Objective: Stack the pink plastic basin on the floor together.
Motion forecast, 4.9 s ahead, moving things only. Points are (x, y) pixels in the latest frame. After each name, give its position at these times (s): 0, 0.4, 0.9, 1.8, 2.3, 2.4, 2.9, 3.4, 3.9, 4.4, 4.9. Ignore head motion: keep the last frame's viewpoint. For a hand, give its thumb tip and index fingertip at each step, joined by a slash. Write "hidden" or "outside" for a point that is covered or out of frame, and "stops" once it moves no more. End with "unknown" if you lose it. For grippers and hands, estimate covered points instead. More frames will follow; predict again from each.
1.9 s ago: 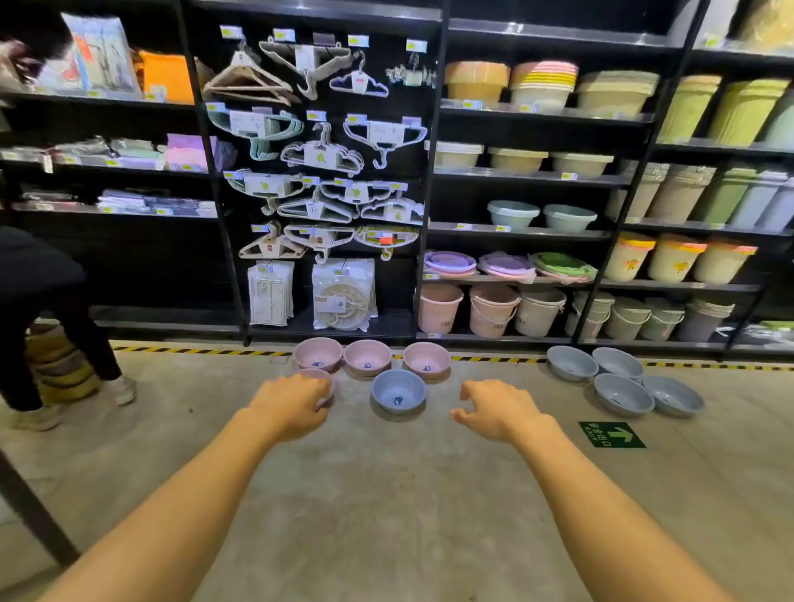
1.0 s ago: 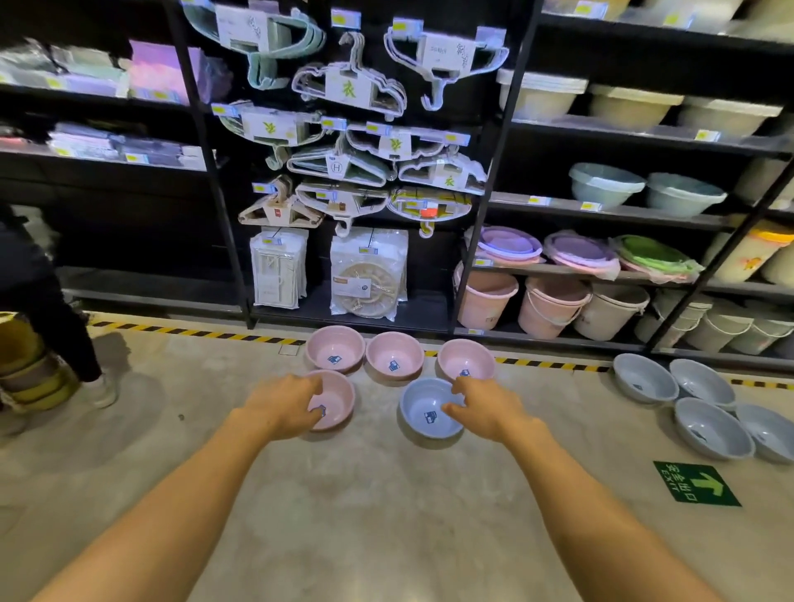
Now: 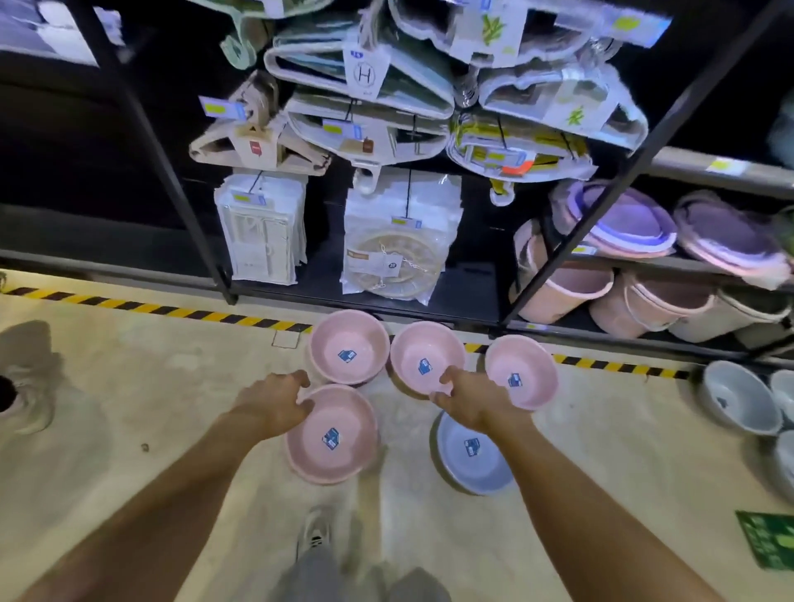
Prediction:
pink plastic basin: (331, 433) (331, 433) (331, 433) (332, 439) (329, 398) (333, 382) (353, 342) (350, 347) (349, 349) (348, 352) (354, 344)
left hand: (313, 400)/(306, 382) (312, 384)/(307, 375) (309, 400)/(300, 388) (290, 437)/(285, 436) (284, 396)/(280, 394) (289, 377)/(284, 375) (314, 338)/(308, 337) (316, 341)/(311, 343) (316, 345)/(312, 347) (315, 357)/(314, 358) (318, 344)/(316, 344)
right hand: (433, 391)/(444, 376) (392, 382)/(402, 375) (370, 402)/(378, 396) (370, 424)/(373, 416) (372, 384)/(373, 378) (375, 371)/(374, 367) (389, 334)/(393, 328) (384, 340)/(389, 338) (383, 342)/(390, 343) (382, 348)/(388, 350) (392, 342)/(395, 343)

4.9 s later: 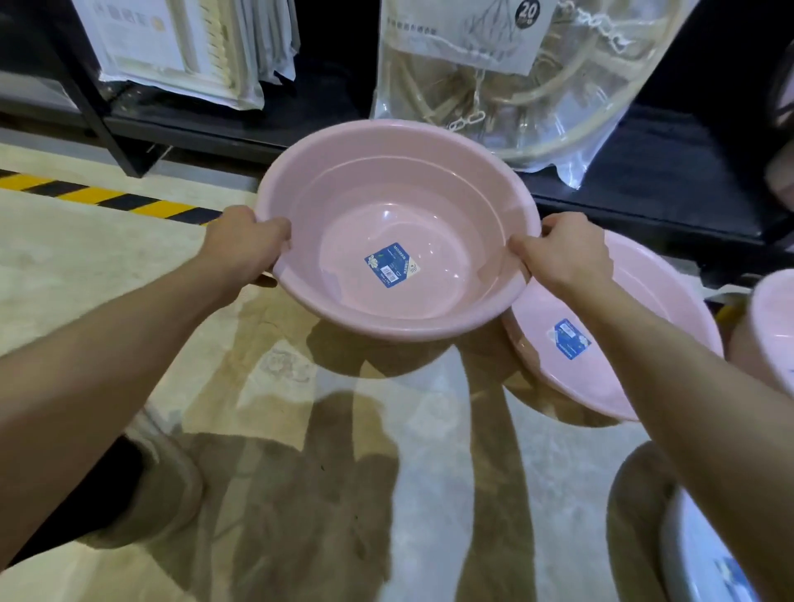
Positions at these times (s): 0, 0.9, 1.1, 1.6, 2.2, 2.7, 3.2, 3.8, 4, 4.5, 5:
pink plastic basin: (398, 228) (617, 303) (607, 311) (588, 318) (615, 289) outside outside outside (787, 594) (748, 578) (748, 578)
left hand: (284, 229)/(280, 235) (530, 288)/(510, 301) (523, 293)/(509, 311) (514, 303)/(497, 315) (531, 271)/(516, 287) (726, 237)/(689, 255) outside/(787, 419) (738, 513)/(690, 507) (718, 526)/(676, 520) (739, 466)/(668, 416) outside/(779, 332)
right hand: (516, 244)/(522, 251) (743, 332)/(745, 342) (726, 338)/(728, 345) (701, 346)/(702, 353) (749, 331)/(744, 334) outside outside outside outside outside outside

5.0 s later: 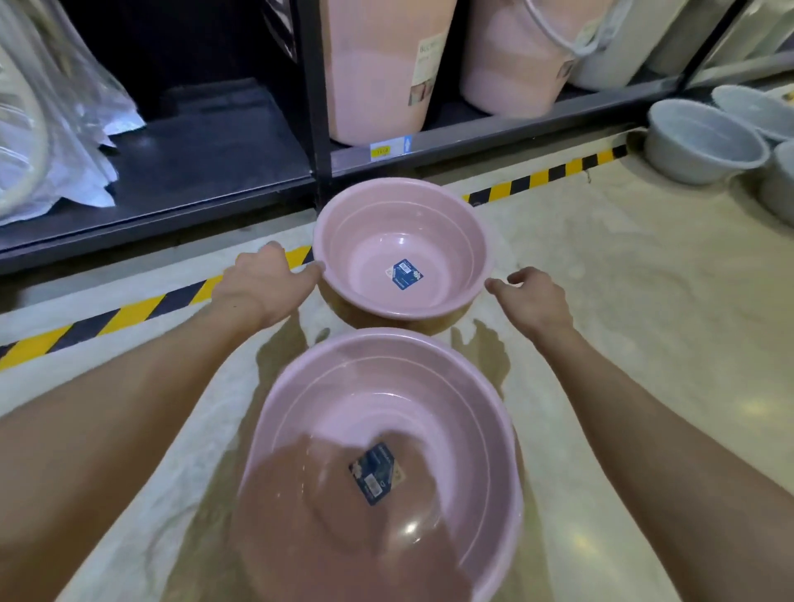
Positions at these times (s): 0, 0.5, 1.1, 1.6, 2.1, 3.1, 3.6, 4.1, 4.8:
pink plastic basin: (402, 248) (398, 250) (399, 243) (415, 233) (411, 448) (382, 475) (382, 481) (379, 482) (396, 333)
left hand: (317, 256)/(279, 270) (345, 258)/(321, 268) (333, 251)/(329, 249) (311, 251)/(301, 272) (256, 411)/(275, 409) (271, 446)/(282, 433) (271, 455)/(274, 434) (268, 451)/(274, 442) (301, 298)/(301, 304)
right hand: (489, 277)/(508, 278) (462, 274)/(476, 292) (465, 278)/(470, 286) (516, 276)/(519, 269) (565, 415)/(557, 381) (505, 446)/(504, 426) (500, 445)/(503, 432) (497, 461)/(495, 449) (491, 330)/(493, 324)

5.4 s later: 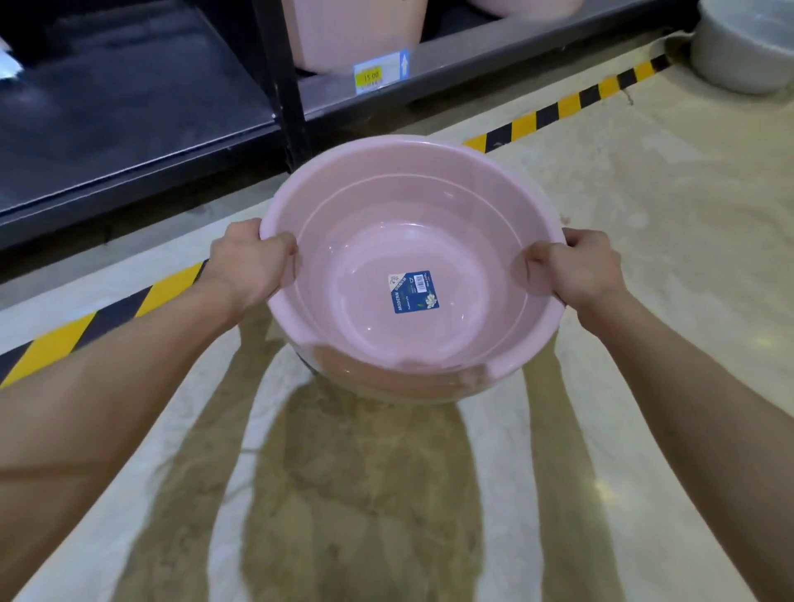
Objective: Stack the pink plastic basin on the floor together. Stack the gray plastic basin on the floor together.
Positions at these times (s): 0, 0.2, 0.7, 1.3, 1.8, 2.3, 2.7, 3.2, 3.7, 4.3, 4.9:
pink plastic basin: (413, 263) (414, 265) (416, 243) stops

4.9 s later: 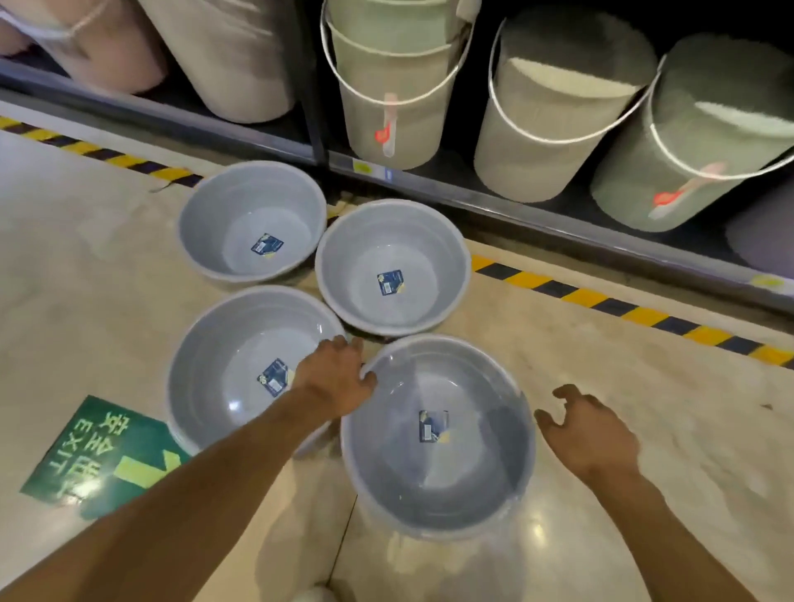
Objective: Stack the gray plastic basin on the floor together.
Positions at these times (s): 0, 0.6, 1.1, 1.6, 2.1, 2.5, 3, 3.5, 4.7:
gray plastic basin: (438, 434) (437, 440) (446, 437) (331, 357) (237, 380) (256, 386) (259, 387) (246, 358) (393, 270)
left hand: (373, 370)/(354, 355) (376, 374)/(360, 351) (378, 357)/(362, 348) (238, 294)/(226, 303) (143, 350)/(128, 362) (171, 361)/(158, 371) (183, 369)/(170, 383) (163, 346)/(146, 366) (330, 243)/(309, 243)
right hand: (539, 406)/(555, 389) (509, 418)/(525, 434) (530, 401)/(542, 412) (425, 290)/(441, 290) (305, 302)/(323, 300) (322, 322)/(341, 314) (330, 333)/(341, 325) (324, 301)/(332, 288) (460, 252)/(471, 249)

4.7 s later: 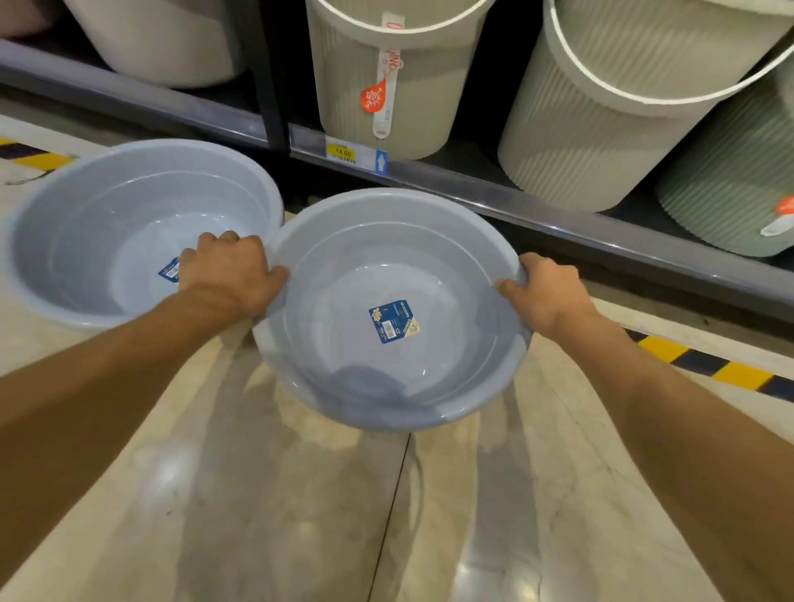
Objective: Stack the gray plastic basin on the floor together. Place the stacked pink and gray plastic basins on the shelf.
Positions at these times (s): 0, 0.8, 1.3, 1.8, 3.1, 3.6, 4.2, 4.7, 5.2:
gray plastic basin: (393, 308) (397, 313) (261, 105) (63, 66) (167, 233) (99, 204) hidden hidden hidden
left hand: (286, 262)/(249, 262) (276, 290)/(247, 295) (35, 81)/outside outside (26, 237)/(10, 264) outside unknown
right hand: (499, 280)/(512, 276) (500, 317)/(509, 314) (466, 91)/(473, 96) (253, 36)/(277, 39) (265, 208)/(291, 210) (213, 178)/(231, 185) unknown

